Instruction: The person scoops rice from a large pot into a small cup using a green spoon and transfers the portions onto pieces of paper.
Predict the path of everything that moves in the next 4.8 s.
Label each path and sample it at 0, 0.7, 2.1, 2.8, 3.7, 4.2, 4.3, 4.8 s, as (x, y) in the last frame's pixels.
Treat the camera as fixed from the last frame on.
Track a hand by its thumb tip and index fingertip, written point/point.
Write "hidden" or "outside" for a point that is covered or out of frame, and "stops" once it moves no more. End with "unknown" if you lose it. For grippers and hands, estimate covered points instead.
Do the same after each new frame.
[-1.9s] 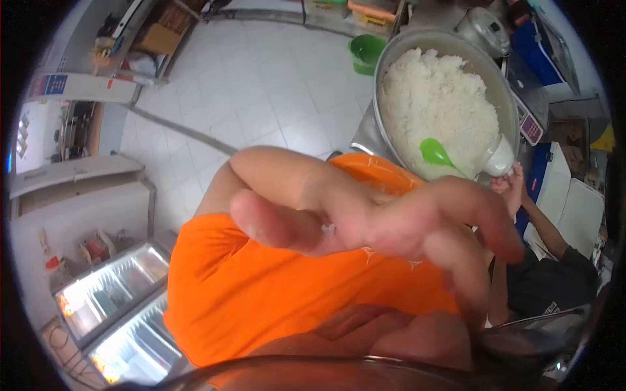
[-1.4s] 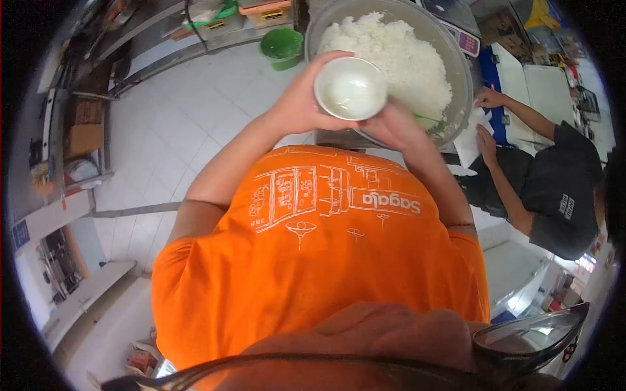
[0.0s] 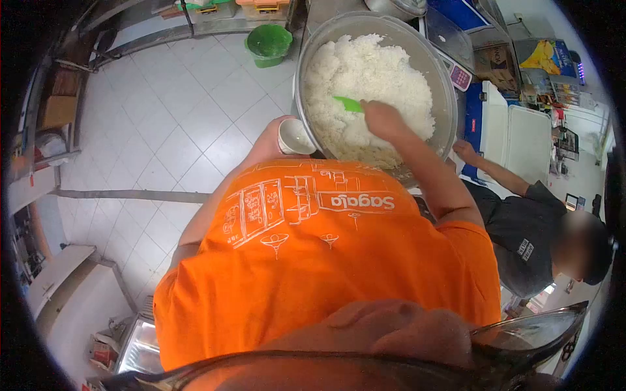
small white cup: (295, 138) (294, 131) (295, 135) (345, 94) (358, 96) (351, 93) (343, 90) (295, 80)
green plastic rice spoon: (350, 104) (377, 91) (358, 144) (389, 92) (371, 111) (364, 99) (392, 99) (375, 144)
left hand: (310, 155)/(306, 130) (310, 153)/(304, 121) (303, 156)/(297, 124) (347, 121)/(348, 73) (363, 121)/(367, 81) (360, 118)/(360, 80) (346, 112)/(344, 71) (309, 107)/(287, 56)
right hand: (367, 112)/(364, 108) (392, 101)/(392, 100) (372, 152)/(375, 151) (403, 114)/(403, 116) (383, 129)/(380, 132) (371, 121)/(370, 124) (403, 113)/(400, 113) (391, 150)/(389, 149)

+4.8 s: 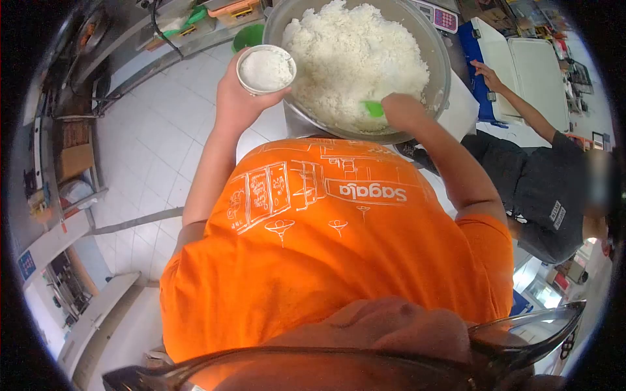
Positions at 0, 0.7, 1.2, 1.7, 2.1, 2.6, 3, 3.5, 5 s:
small white cup: (266, 69) (268, 71) (311, 47) (321, 62) (326, 66) (319, 59) (435, 89) (447, 102) (264, 129)
green plastic rice spoon: (374, 109) (335, 97) (343, 40) (351, 59) (348, 60) (378, 76) (394, 94) (394, 94) (356, 71)
left hand: (287, 89)/(253, 51) (286, 95)/(262, 53) (329, 66)/(304, 33) (328, 82)/(321, 46) (334, 85)/(325, 50) (337, 86)/(315, 40) (419, 139)/(414, 59) outside (293, 143)/(255, 119)
right hand: (393, 112)/(392, 111) (354, 100)/(349, 97) (367, 70)/(365, 51) (373, 73)/(372, 79) (367, 80)/(361, 89) (393, 80)/(394, 77) (453, 83)/(431, 68) (451, 98)/(454, 94) (381, 77)/(380, 76)

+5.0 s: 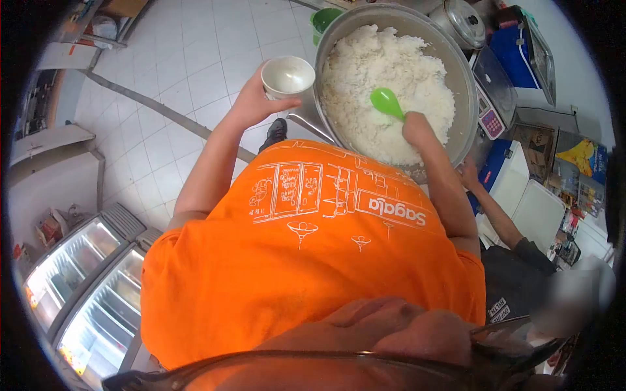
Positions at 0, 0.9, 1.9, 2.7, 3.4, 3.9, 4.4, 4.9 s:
small white cup: (288, 77) (289, 80) (289, 72) (288, 68) (368, 46) (359, 50) (277, 39) (323, 42)
green plastic rice spoon: (388, 104) (379, 26) (395, 63) (364, 123) (377, 42) (374, 58) (364, 125) (386, 106)
left hand: (299, 103)/(288, 66) (290, 97)/(298, 72) (294, 92)/(304, 65) (293, 86)/(302, 62) (367, 67)/(370, 36) (358, 68)/(369, 34) (282, 58)/(278, 22) (319, 65)/(331, 23)
right hand: (403, 121)/(403, 121) (395, 34)/(394, 29) (403, 75)/(405, 68) (366, 126)/(365, 123) (390, 69)/(393, 52) (390, 73)/(390, 78) (376, 135)/(376, 137) (398, 124)/(395, 120)

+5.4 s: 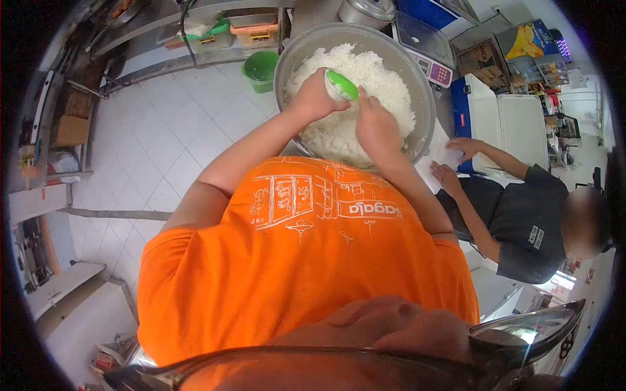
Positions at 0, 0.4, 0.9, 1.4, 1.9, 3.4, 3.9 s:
small white cup: (336, 86) (336, 94) (322, 101) (321, 102) (334, 105) (349, 99) (251, 128)
green plastic rice spoon: (343, 85) (346, 95) (331, 101) (328, 106) (358, 96) hidden (351, 99)
left hand: (348, 106)/(334, 74) (343, 116)/(339, 80) (324, 124)/(329, 87) (327, 122)/(325, 86) (343, 136)/(332, 77) (313, 165)/(296, 110) (275, 152)/(233, 109)
right hand: (367, 114)/(364, 91) (355, 115)/(354, 119) (343, 115)/(344, 122) (334, 122)/(336, 125) (361, 89)/(332, 91) (378, 108)/(361, 101) (365, 112)/(366, 113)

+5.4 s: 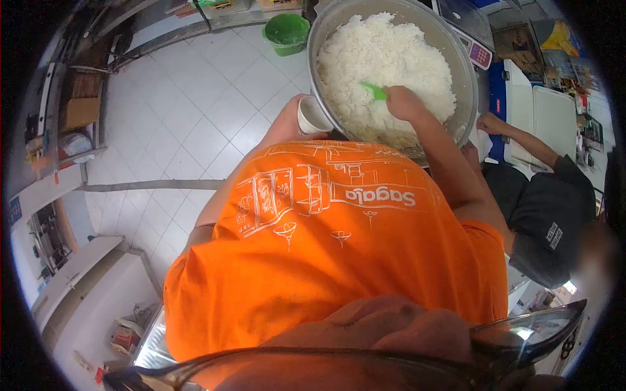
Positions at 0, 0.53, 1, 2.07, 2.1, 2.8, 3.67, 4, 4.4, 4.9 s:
small white cup: (314, 115) (315, 115) (308, 109) (349, 72) (359, 69) (367, 71) (336, 56) (320, 52) (254, 66) (268, 86)
green plastic rice spoon: (375, 91) (364, 113) (401, 116) (397, 59) (400, 58) (375, 74) (362, 126) (357, 126) (349, 74) (359, 119)
left hand: (325, 135)/(316, 104) (327, 132)/(316, 101) (316, 129)/(310, 95) (352, 94)/(348, 48) (361, 90)/(355, 46) (372, 95)/(369, 54) (338, 79)/(331, 35) (325, 75)/(316, 32) (271, 86)/(247, 51) (285, 105)/(260, 67)
right hand: (390, 98)/(385, 93) (379, 123)/(372, 117) (413, 121)/(411, 120) (411, 87)/(403, 77) (413, 84)/(404, 72) (387, 98)/(386, 101) (380, 126)/(380, 125) (376, 130)/(380, 130) (368, 81)/(368, 83) (380, 125)/(380, 124)

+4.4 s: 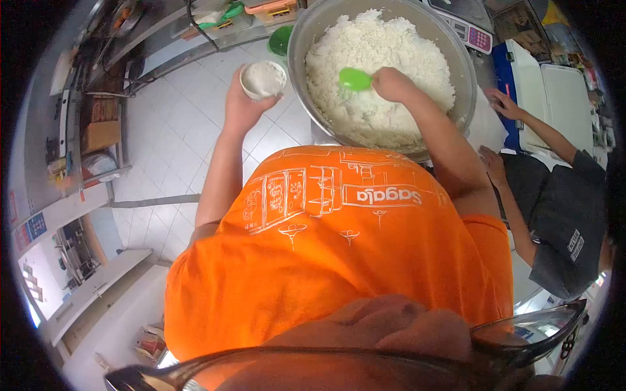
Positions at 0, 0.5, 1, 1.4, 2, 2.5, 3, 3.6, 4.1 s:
small white cup: (263, 80) (278, 97) (284, 91) (290, 86) (343, 62) (350, 80) (342, 71) (359, 75) (512, 123)
green plastic rice spoon: (356, 79) (371, 122) (361, 101) (379, 128) (358, 60) (360, 85) (354, 68) (369, 104) (369, 104)
left hand: (281, 97)/(255, 67) (296, 114)/(268, 80) unknown
right hand: (375, 84)/(376, 87) (391, 126)/(391, 126) (383, 108)/(383, 108) (398, 132)/(397, 131) (386, 90)/(382, 72) (378, 103)/(378, 106) (379, 89)/(377, 96) (402, 84)/(393, 79) (517, 123)/(524, 116)

